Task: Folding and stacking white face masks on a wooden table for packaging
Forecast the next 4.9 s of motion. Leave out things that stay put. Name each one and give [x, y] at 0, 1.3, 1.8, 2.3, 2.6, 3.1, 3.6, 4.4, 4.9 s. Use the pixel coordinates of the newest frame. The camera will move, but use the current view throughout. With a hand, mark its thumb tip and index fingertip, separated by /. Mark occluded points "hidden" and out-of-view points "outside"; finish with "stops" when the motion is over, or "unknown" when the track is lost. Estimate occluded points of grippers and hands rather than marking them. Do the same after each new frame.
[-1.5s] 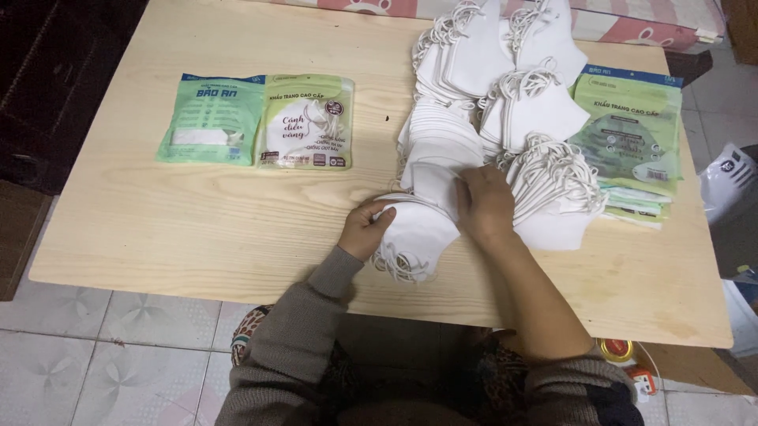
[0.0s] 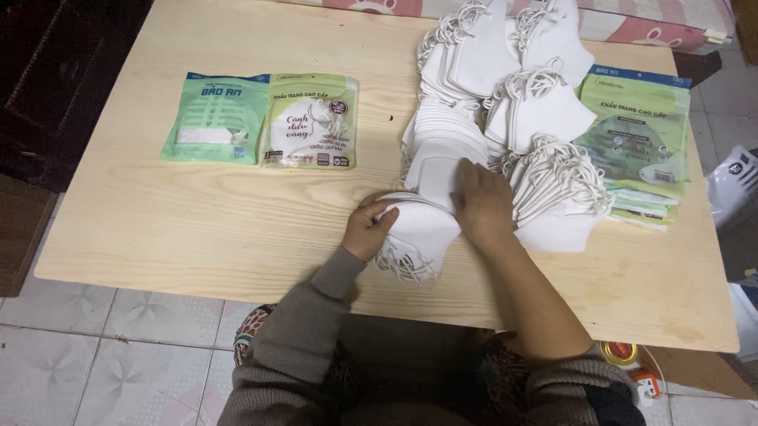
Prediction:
stack of white face masks: [418, 234] [412, 237] [413, 236] [417, 231] [414, 223] [342, 185] [341, 183] [348, 182] [411, 230]
small pile of white face masks: hidden hidden hidden hidden hidden [403, 228] [405, 228] [431, 189] [439, 174]
white face mask: [441, 181] [426, 224] [424, 222] [422, 226] [418, 220] hidden hidden hidden hidden
left hand: [397, 208]/[402, 198] [386, 198]/[394, 192] [388, 200]/[397, 196] [386, 198]/[393, 187] [392, 200]/[391, 186] [311, 173]/[312, 155] [306, 172]/[307, 155] [311, 169]/[312, 155] [390, 202]/[394, 189]
right hand: [455, 194]/[466, 161] [441, 204]/[446, 198] [446, 198]/[449, 192] [439, 207]/[440, 200] [460, 182]/[458, 180] [409, 229]/[421, 194] [404, 228]/[404, 198] [437, 188]/[441, 163] [457, 180]/[461, 158]

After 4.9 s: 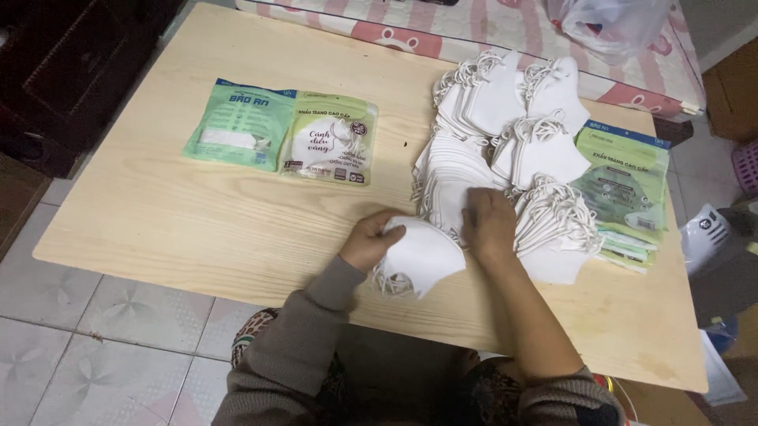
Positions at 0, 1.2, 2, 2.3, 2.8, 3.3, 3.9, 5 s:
white face mask: [455, 204] [424, 253] [428, 260] [430, 263] hidden hidden hidden hidden
white face mask: hidden [454, 205] [454, 205] [452, 213] [448, 242] [427, 254] [430, 257] hidden
white face mask: hidden hidden hidden hidden hidden [456, 204] [456, 204] [438, 249]
left hand: [403, 225]/[407, 213] [401, 219]/[408, 215] [413, 234]/[418, 222] [415, 239]/[420, 225] [406, 226]/[411, 219] [405, 217]/[414, 218] [411, 235]/[416, 220] [413, 227]/[415, 218]
right hand: [464, 211]/[470, 191] [432, 238]/[436, 234] [458, 222]/[475, 192] [469, 216]/[471, 210] [454, 227]/[458, 220] [431, 244]/[434, 241] [460, 223]/[477, 191] [451, 237]/[456, 216]

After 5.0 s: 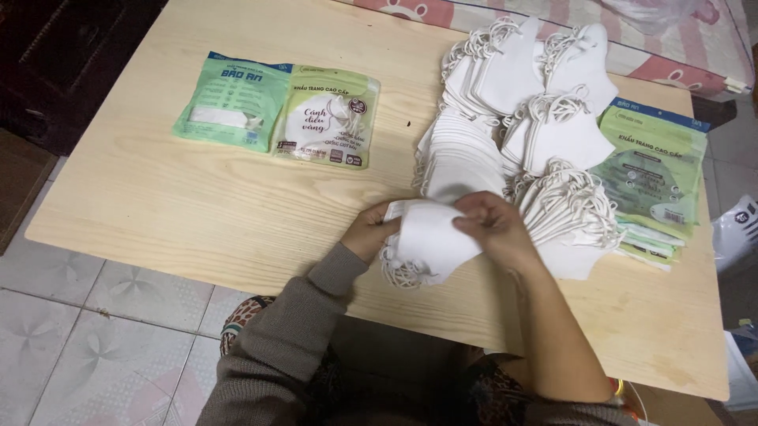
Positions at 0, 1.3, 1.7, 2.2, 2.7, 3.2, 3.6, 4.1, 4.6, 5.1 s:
white face mask: [436, 238] [423, 255] [424, 256] [445, 254] [433, 262] [434, 254] [435, 252] hidden hidden hidden
white face mask: hidden [461, 188] [461, 188] [461, 188] [461, 188] [461, 188] [453, 187] [469, 209] [429, 242] [430, 248]
left hand: [411, 213]/[414, 203] [413, 220]/[422, 215] [411, 213]/[423, 214] [408, 207]/[419, 207] [425, 229]/[428, 215] [418, 225]/[422, 205] [418, 225]/[419, 190] [408, 219]/[419, 211] [409, 213]/[413, 211] [411, 219]/[415, 217]
right hand: [451, 225]/[458, 202] [423, 235]/[424, 222] [427, 227]/[426, 229] [448, 227]/[451, 221] [429, 232]/[432, 225] [464, 207]/[481, 176] [467, 206]/[480, 179] [499, 192]/[507, 183] [456, 203]/[457, 200] [460, 209]/[475, 187]

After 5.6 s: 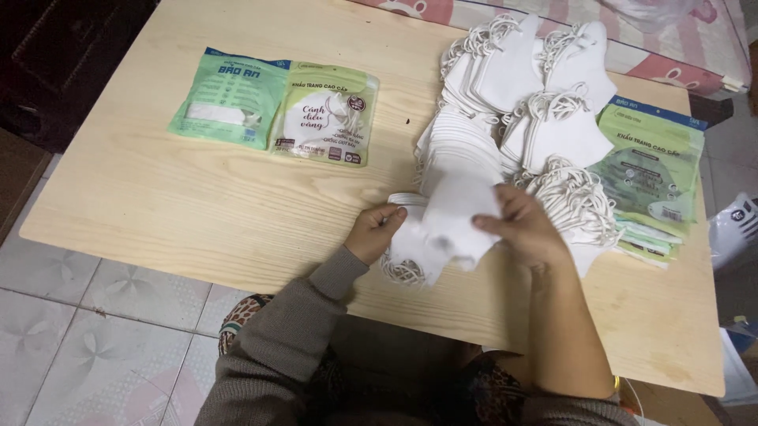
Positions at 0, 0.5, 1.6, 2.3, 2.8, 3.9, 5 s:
stack of white face masks: [413, 243] [421, 238] [428, 243] [429, 244] [416, 245] [430, 246] [459, 216]
white face mask: [459, 218] [426, 236] [432, 246] [432, 246] hidden hidden hidden
white face mask: hidden [458, 183] [458, 183] [451, 187] [449, 235] [435, 250] hidden
white face mask: hidden hidden hidden hidden [457, 180] [457, 180] [478, 221]
left hand: [402, 207]/[410, 209] [410, 209]/[416, 210] [412, 220]/[420, 218] [412, 220]/[420, 219] [406, 208]/[416, 207] [415, 225]/[422, 218] [438, 179]/[443, 169]
right hand: [466, 223]/[475, 198] [437, 239]/[443, 229] [460, 205]/[479, 173] [468, 191]/[476, 185] [469, 213]/[468, 201] [467, 204]/[486, 178] [494, 208]/[496, 207]

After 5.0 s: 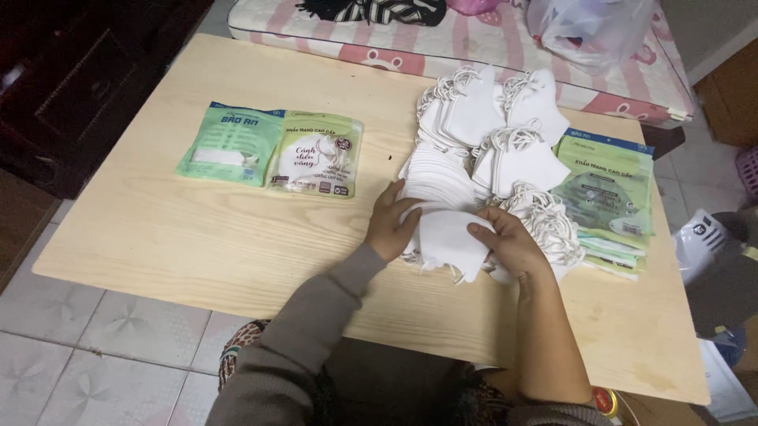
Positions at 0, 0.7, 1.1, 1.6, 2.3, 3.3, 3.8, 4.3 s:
stack of white face masks: [438, 239] [405, 269] [403, 272] [336, 218] [346, 224] [364, 234] [396, 269] [398, 268]
white face mask: [454, 241] [407, 271] [404, 276] [339, 219] [348, 225] hidden hidden hidden
white face mask: hidden hidden hidden hidden [416, 217] [438, 229] [406, 269] [402, 271]
left hand: [417, 207]/[422, 199] [376, 237]/[391, 232] [395, 249]/[402, 241] [314, 216]/[316, 200] [318, 215]/[323, 203] [343, 222]/[351, 215] [376, 234]/[392, 234] [386, 242]/[396, 245]
right hand: [468, 230]/[471, 230] [422, 256]/[424, 254] [421, 260]/[422, 260] [399, 246]/[408, 218] [423, 215]/[424, 197] [447, 234]/[457, 217] [416, 254]/[417, 250] [418, 242]/[419, 233]

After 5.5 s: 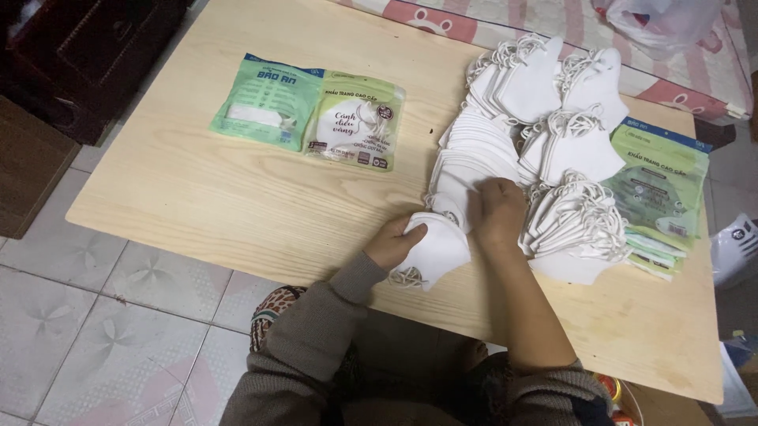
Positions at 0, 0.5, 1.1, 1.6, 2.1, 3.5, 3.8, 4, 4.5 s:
white face mask: [457, 195] [450, 241] [436, 247] [434, 248] hidden hidden hidden hidden hidden
white face mask: hidden [464, 187] [464, 187] [459, 194] [454, 235] hidden hidden hidden hidden
white face mask: hidden hidden hidden hidden [470, 183] [472, 219] [440, 242] stops
left hand: [425, 219]/[433, 225] [413, 205]/[425, 206] [425, 223]/[430, 214] [424, 223]/[427, 214] [418, 212]/[424, 208] [420, 214]/[425, 207] [413, 201]/[419, 205] [433, 224]/[432, 206] [428, 227]/[428, 207]
right hand: [469, 191]/[480, 186] [463, 226]/[464, 218] [469, 195]/[484, 178] [477, 187]/[484, 183] [474, 218]/[474, 215] [486, 207]/[495, 198] [447, 225]/[452, 222] [444, 227]/[450, 224] [481, 192]/[498, 171]

